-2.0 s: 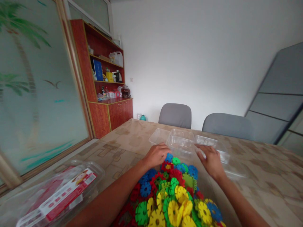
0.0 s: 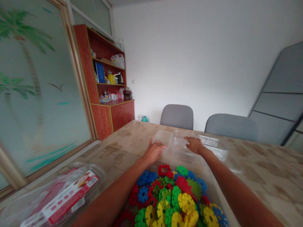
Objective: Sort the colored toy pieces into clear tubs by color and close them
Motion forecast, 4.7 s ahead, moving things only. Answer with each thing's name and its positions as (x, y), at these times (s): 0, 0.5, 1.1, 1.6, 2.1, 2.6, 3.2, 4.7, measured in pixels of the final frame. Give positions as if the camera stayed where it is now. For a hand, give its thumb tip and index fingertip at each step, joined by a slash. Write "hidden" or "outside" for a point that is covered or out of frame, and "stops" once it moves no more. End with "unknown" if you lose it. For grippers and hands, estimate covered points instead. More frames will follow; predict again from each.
small clear plastic tub: (162, 139) (161, 142) (162, 142) (161, 143) (160, 147) stops
clear rectangular plastic tub: (185, 148) (183, 150) (185, 155) stops
pile of colored toy pieces: (170, 200) (170, 200) (170, 200) (170, 200) outside (176, 224) (175, 222) outside
left hand: (162, 150)/(167, 150) (165, 157)/(167, 154) (166, 159)/(167, 155) (173, 163)/(178, 149) outside/(159, 220) outside/(173, 217) (163, 183)/(165, 172) (163, 208)/(169, 192)
right hand: (184, 143)/(184, 139) (185, 145)/(184, 142) (206, 152)/(205, 149) (226, 208)/(216, 184) outside outside (201, 181)/(195, 180) (187, 204)/(179, 182)

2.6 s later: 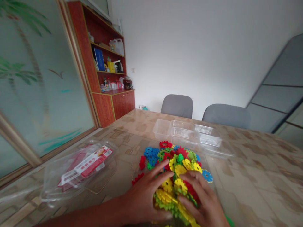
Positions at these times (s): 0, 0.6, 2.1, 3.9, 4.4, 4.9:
pile of colored toy pieces: (174, 180) (173, 181) (176, 187) (175, 187) (167, 187) (171, 184)
left hand: (169, 216)/(173, 173) (165, 154)/(166, 147) (165, 167)/(169, 159) (154, 168)/(158, 156) (154, 159)/(157, 155) (157, 166)/(161, 158)
right hand: (180, 196)/(178, 177) (195, 152)/(190, 153) (183, 164)/(178, 153) outside (172, 178)/(166, 161) outside/(150, 208)

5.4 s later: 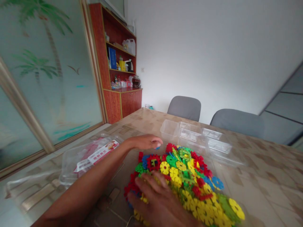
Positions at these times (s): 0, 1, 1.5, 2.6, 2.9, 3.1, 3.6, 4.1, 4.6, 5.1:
pile of colored toy pieces: (181, 182) (183, 184) (185, 186) (181, 185) (182, 185) (180, 182) (182, 184) stops
left hand: (161, 147)/(163, 148) (163, 156)/(165, 153) (176, 160)/(177, 151) (165, 165)/(164, 151) (178, 155)/(181, 145) (173, 148)/(175, 142) (167, 151)/(169, 146) (166, 154)/(170, 152) (172, 195)/(187, 175) (168, 184)/(177, 172)
right hand: (136, 226)/(131, 194) (206, 190)/(199, 175) unknown

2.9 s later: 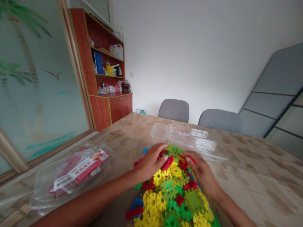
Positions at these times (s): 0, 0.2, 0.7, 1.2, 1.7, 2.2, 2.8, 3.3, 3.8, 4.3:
bunch of lime green toy pieces: (168, 189) (168, 189) (168, 189) (168, 189) (168, 189) (168, 189) (167, 192) (163, 168) (163, 167) (164, 171)
red square toy piece: hidden hidden (160, 180) (160, 180) (161, 184) (156, 178) (150, 181) (146, 184) stops
left hand: (167, 158)/(169, 148) (162, 152)/(164, 146) (156, 156)/(158, 149) (155, 159)/(159, 156) (161, 200)/(175, 178) (157, 189)/(165, 175) (166, 203)/(172, 189) (162, 165)/(165, 162) (158, 153)/(162, 151) (159, 185)/(174, 163)
right hand: (187, 160)/(181, 154) (178, 151)/(175, 148) (183, 154)/(177, 155) (184, 158)/(177, 157) (186, 181)/(181, 173) (188, 187)/(186, 183) (190, 174)/(191, 174) (184, 168)/(184, 172) (175, 160)/(170, 158) (175, 163)/(169, 161)

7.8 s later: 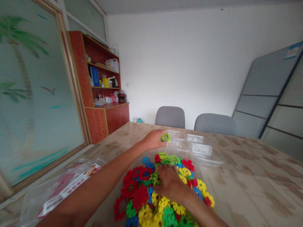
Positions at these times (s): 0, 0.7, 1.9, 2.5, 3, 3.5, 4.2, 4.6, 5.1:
bunch of lime green toy pieces: (165, 137) (170, 150) stops
bunch of lime green toy pieces: (157, 178) (154, 175) (178, 152) stops
red square toy piece: (140, 197) (140, 197) (140, 197) (140, 197) (140, 197) (140, 197) (142, 196) (136, 167) (141, 175)
left hand: (166, 144)/(168, 133) (158, 136)/(162, 133) (147, 144)/(150, 142) (148, 163)/(151, 159) (155, 187)/(160, 175) (150, 181)/(151, 169) (142, 213)/(146, 192) (133, 173)/(147, 157) (139, 189)/(151, 165)
right hand: (155, 189)/(156, 174) (152, 189)/(150, 175) (175, 141)/(174, 139) (190, 177)/(188, 180) (184, 175)/(183, 181) (165, 199)/(160, 187) (169, 194)/(169, 196) (171, 208)/(171, 198) (177, 200)/(168, 186)

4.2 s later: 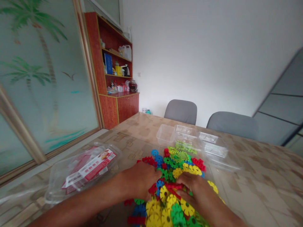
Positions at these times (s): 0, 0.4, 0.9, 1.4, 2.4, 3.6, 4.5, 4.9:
bunch of red toy pieces: (175, 188) (176, 191) (179, 188) (185, 176) (181, 152) (187, 136) stops
red square toy piece: (152, 189) (148, 160) (152, 167) (168, 178) (181, 152) (187, 136) stops
left hand: (150, 203)/(156, 184) (144, 164)/(158, 151) (148, 179)/(161, 158) (168, 191)/(173, 157) (160, 166)/(166, 158) (151, 174)/(156, 163) (158, 178)/(163, 170) (159, 181)/(167, 172)
right hand: (179, 191)/(178, 192) (180, 205)/(180, 195) (187, 199)/(178, 182) (185, 184)/(178, 165) (177, 157)/(178, 153) (210, 180)/(204, 182) (192, 176)/(186, 176) (189, 190)/(183, 175)

